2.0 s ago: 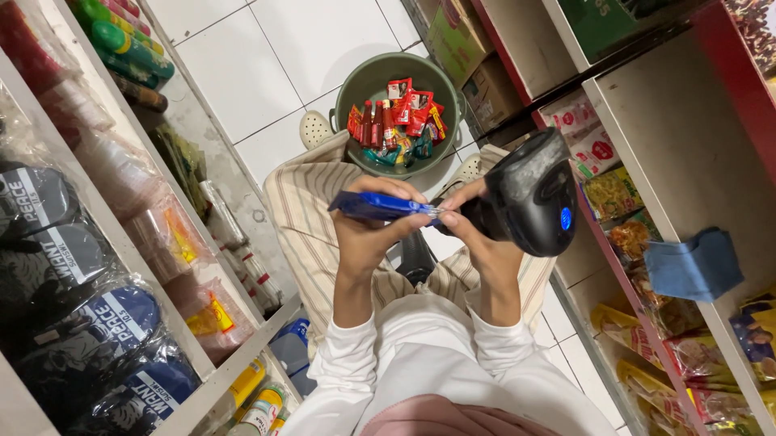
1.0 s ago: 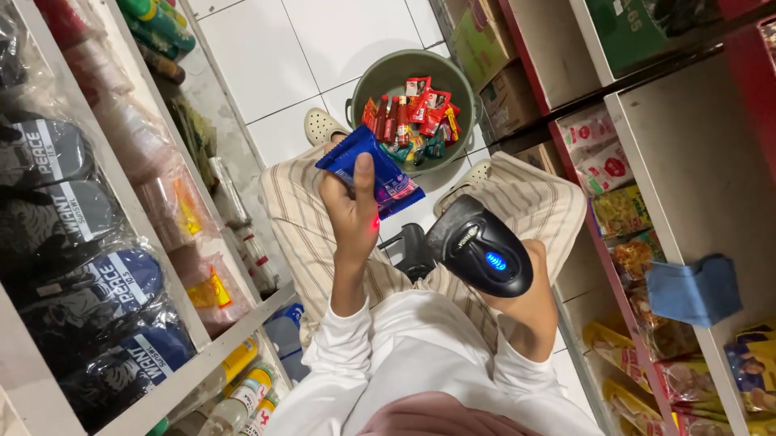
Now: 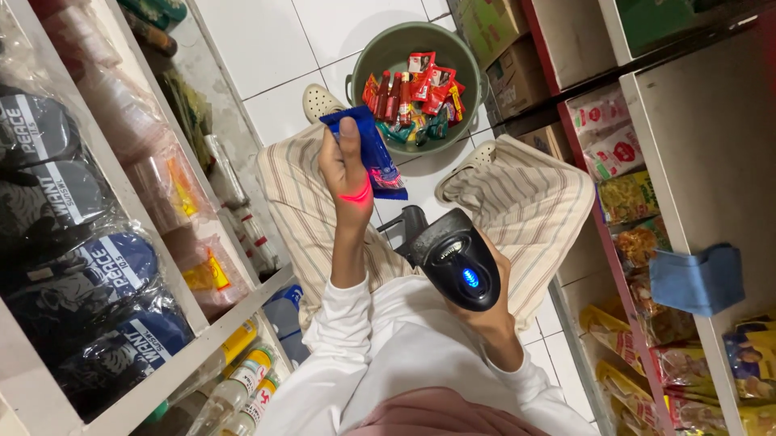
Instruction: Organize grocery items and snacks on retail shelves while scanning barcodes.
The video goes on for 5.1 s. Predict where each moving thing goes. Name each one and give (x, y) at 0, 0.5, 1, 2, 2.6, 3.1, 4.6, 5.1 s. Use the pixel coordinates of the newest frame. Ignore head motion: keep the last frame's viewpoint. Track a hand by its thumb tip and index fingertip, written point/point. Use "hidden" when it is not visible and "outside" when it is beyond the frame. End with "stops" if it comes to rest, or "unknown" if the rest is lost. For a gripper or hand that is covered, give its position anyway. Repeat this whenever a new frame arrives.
blue cheddar cheese packet: (370, 153) (366, 157) (384, 161) (389, 193) (389, 180) (402, 136) (565, 139) (767, 274)
black barcode scanner: (457, 262) (444, 274) (437, 279) (404, 135) (412, 131) (396, 119) (396, 119) hidden
left hand: (344, 124)/(364, 125) (333, 120)/(374, 148) (388, 136)/(394, 148) (405, 208)/(387, 184) (404, 204)/(394, 182) (416, 165)/(407, 144) (509, 173)/(533, 126) (706, 263)/(727, 240)
right hand: (439, 275)/(452, 237) (429, 280)/(437, 265) (418, 273)/(433, 262) (409, 153)/(418, 137) (420, 158)/(422, 141) (416, 139)/(409, 128) (563, 155)/(587, 128) (700, 287)/(734, 275)

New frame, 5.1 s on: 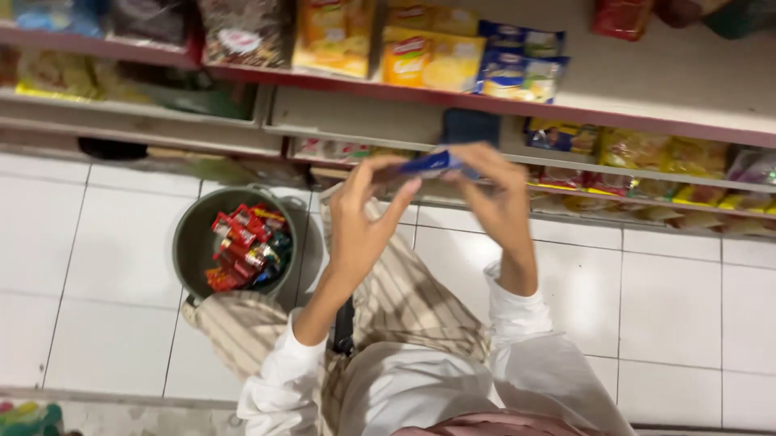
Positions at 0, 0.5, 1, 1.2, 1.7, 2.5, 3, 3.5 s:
blue cheddar cheese packet: (429, 163) (559, 18) (568, 17) (568, 19) (526, 88) (506, 71) stops
black plastic stool: (343, 327) (343, 327) (343, 327) (343, 327) (343, 327) (343, 327) (346, 308) (350, 313)
left hand: (414, 185)/(402, 159) (498, 82)/(509, 41) (489, 81)/(503, 51) (494, 82)/(507, 44) (516, 93)/(525, 21) (348, 188)/(336, 168) (365, 298)/(349, 303) (396, 344)/(386, 344)
right hand: (448, 176)/(444, 152) (575, 38)/(585, 15) (586, 32)/(591, 18) (587, 32)/(590, 21) (537, 87)/(539, 71) (581, 27)/(585, 15) outside (595, 0)/(572, 17)

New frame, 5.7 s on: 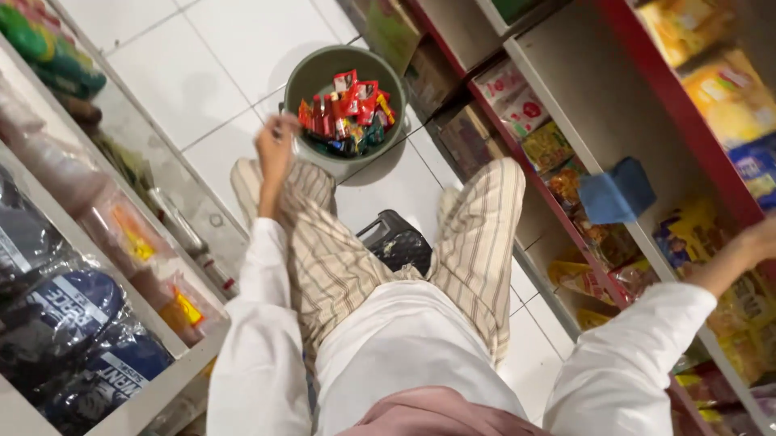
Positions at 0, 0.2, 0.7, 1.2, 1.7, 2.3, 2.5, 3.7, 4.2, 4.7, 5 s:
bunch of yellow Prochiz cheese slice packs: hidden hidden hidden hidden hidden hidden hidden (305, 130) (299, 106) (199, 102) (195, 107)
sauce bottle with yellow cap: (338, 117) (338, 117) (338, 117) (338, 117) (338, 117) (303, 94) (299, 96) (243, 142) (259, 103) (306, 121) (294, 125)
sauce bottle with red cap: hidden (315, 105) (315, 105) (315, 105) (315, 105) (290, 129) (286, 133) (214, 132) (234, 127) (255, 115) (255, 115)
left hand: (287, 117)/(296, 123) (215, 104)/(222, 105) (341, 135)/(336, 129) (377, 157)/(372, 145) (331, 116)/(319, 107) (317, 103)/(274, 86) (304, 106)/(277, 92) (237, 121)/(201, 132) (300, 112)/(282, 113) (201, 100)/(198, 105) (195, 106)/(193, 110)

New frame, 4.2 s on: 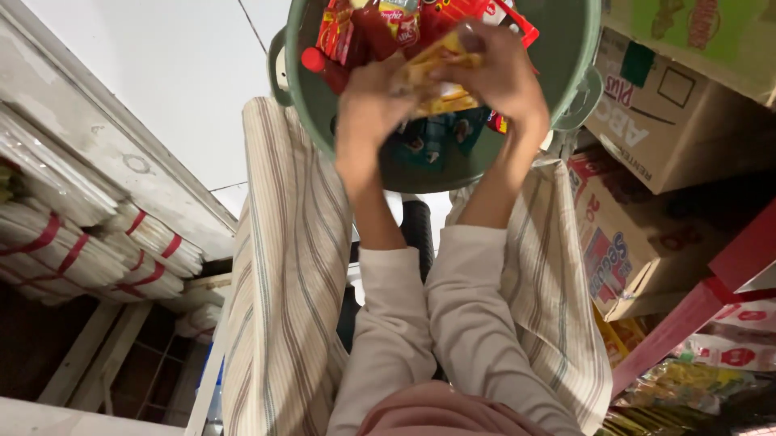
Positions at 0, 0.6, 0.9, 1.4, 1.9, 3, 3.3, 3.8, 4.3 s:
bunch of yellow Prochiz cheese slice packs: (439, 75) (292, 37) (282, 41) (387, 42) (425, 171) outside outside outside outside
sauce bottle with yellow cap: (378, 30) (425, 63) (411, 75) stops
sauce bottle with red cap: (330, 70) (372, 88) (372, 88) hidden hidden hidden hidden hidden hidden
left hand: (436, 88)/(406, 69) (295, 42)/(288, 34) (282, 46)/(277, 37) (374, 74)/(370, 53) (390, 229)/(396, 164) outside/(533, 393) outside/(545, 419) outside/(556, 422) outside
right hand: (436, 73)/(440, 48) (441, 24)/(444, 17) (429, 35)/(434, 19) (502, 119)/(511, 126) (749, 264)/(764, 274) outside outside outside outside

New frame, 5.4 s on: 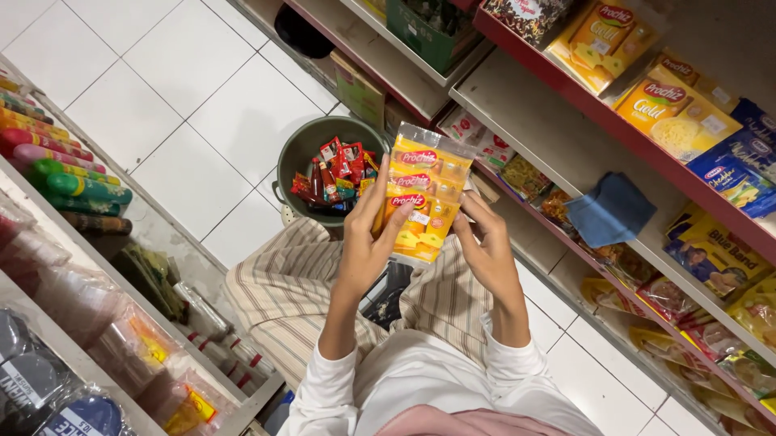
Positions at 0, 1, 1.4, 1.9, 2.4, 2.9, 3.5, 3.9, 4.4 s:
bunch of yellow Prochiz cheese slice packs: (422, 196) (531, 74) (543, 64) (561, 47) (584, 19) (578, 17) (592, 4) outside outside
left hand: (408, 207)/(384, 157) (524, 69)/(516, 41) (547, 47)/(533, 29) (547, 43)/(529, 30) (552, 32)/(534, 27) (555, 24)/(535, 22) (586, 35)/outside (609, 48)/outside (610, 37)/outside
right hand: (451, 213)/(443, 193) (584, 114)/(611, 77) (562, 107)/(604, 60) (556, 78)/(618, 54) (556, 64)/(599, 49) (558, 97)/(559, 62) (524, 97)/(559, 45) (562, 160)/(578, 123) outside

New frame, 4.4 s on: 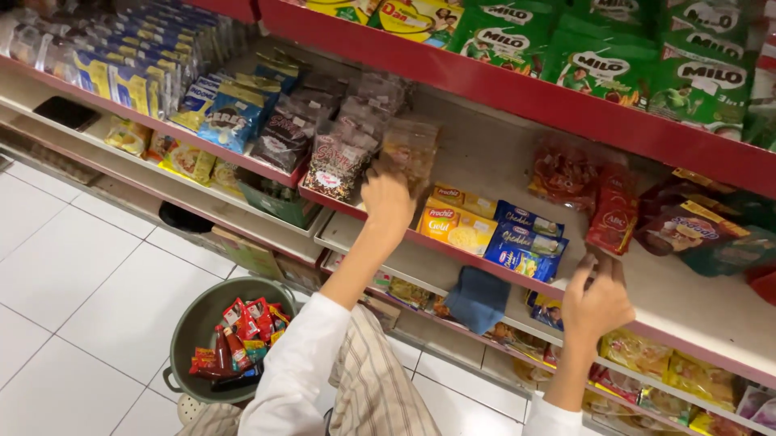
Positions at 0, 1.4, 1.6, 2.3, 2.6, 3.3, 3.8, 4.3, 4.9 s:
bunch of yellow Prochiz cheese slice packs: (406, 155) (401, 202) stops
blue cleaning cloth: (478, 299) (478, 299) (474, 304) (592, 295) (593, 287) (646, 325) (649, 323) (668, 313) (642, 289)
left hand: (419, 183)/(387, 162) (186, 352)/(203, 334) (122, 422)/(149, 399) outside/(192, 424) outside outside/(346, 426) outside outside outside/(481, 435)
right hand: (592, 257)/(594, 251) (468, 316)/(494, 293) (462, 316)/(473, 292) (601, 296)/(615, 293) (610, 287)/(610, 286) (654, 310)/(665, 323) (651, 303)/(656, 311) (662, 295)/(673, 306) (632, 278)/(635, 291)

